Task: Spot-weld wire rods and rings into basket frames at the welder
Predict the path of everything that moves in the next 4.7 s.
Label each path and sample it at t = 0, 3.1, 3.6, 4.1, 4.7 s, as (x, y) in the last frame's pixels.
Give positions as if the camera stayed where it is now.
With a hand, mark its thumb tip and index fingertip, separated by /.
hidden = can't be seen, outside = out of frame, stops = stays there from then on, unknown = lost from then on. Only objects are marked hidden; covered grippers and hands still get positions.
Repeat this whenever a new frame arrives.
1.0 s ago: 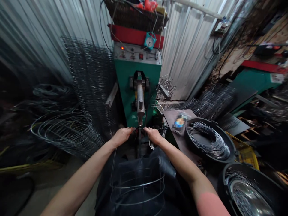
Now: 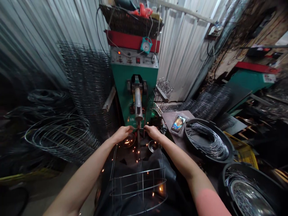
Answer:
wire basket frame with arched handle: (138, 177) hidden hidden (127, 165) (126, 163)
small wire piece: hidden hidden hidden (199, 158) (150, 143)
right hand: (145, 130)/(143, 130) (239, 199)/(239, 197) (245, 206)/(246, 207) (202, 160)/(200, 163) (150, 143)/(151, 147)

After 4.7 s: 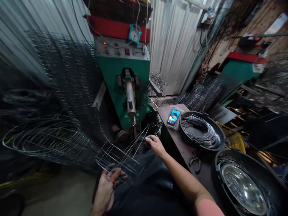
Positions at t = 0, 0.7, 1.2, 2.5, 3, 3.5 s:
wire basket frame with arched handle: (122, 160) (122, 155) (121, 154) (122, 148) (123, 147) (123, 146)
small wire piece: (145, 139) (140, 134) (139, 132) (135, 126) (136, 124) (137, 122)
left hand: (120, 170)/(114, 164) (120, 164)/(115, 159) (118, 162)/(115, 157) (119, 152)/(114, 151) (119, 149)/(115, 149) (119, 149)/(115, 149)
right hand: (145, 138)/(146, 142) (141, 133)/(141, 137) (139, 131)/(139, 136) (137, 126)/(137, 129) (138, 123)/(138, 126) (139, 123)/(137, 123)

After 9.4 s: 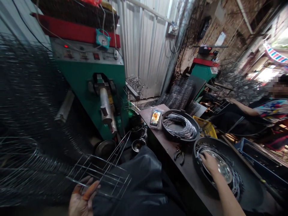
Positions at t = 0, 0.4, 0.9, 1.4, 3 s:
wire basket frame with arched handle: (101, 173) (101, 174) (100, 170) (99, 167) (96, 163)
small wire piece: hidden (130, 146) (119, 138) (117, 135) hidden
left hand: (98, 185)/(88, 181) (94, 185)/(87, 182) (91, 180)/(87, 176) (88, 176)/(85, 172) (89, 170)/(84, 172)
right hand: (199, 154)/(199, 154) (130, 145)/(132, 149) (119, 137)/(121, 142) (117, 135)/(118, 138) (116, 154)/(117, 158)

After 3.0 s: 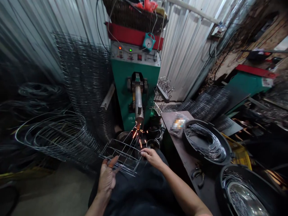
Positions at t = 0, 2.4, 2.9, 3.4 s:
right hand: (140, 153)/(139, 157) (149, 172)/(147, 172) (154, 158)/(153, 151) (159, 173)/(153, 174)

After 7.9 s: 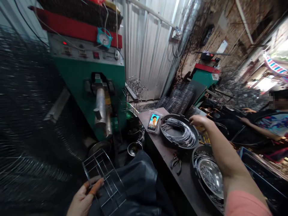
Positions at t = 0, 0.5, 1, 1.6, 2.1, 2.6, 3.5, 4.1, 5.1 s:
wire basket frame: (104, 181) (96, 186) (93, 162) (97, 155) (96, 154) (96, 153) (103, 150) (98, 149) (97, 147)
U-shaped wire rod: (179, 125) (145, 144) (123, 150) (119, 139) (119, 138) (120, 137) (119, 136) (117, 134) (116, 131)
left hand: (105, 180)/(102, 178) (93, 183)/(91, 181) (92, 154)/(91, 154) (95, 147)/(95, 148) (95, 144)/(95, 145) (97, 142)/(95, 143) (99, 141)/(98, 143) (95, 140)/(95, 141) (96, 135)/(94, 137)
right hand: (189, 123)/(190, 123) (157, 135)/(156, 135) (134, 138)/(134, 138) (128, 132)/(127, 133) (128, 131)/(127, 131) (128, 129)/(127, 130) (123, 135)/(123, 136) (122, 133)/(122, 134) (120, 129)/(120, 131)

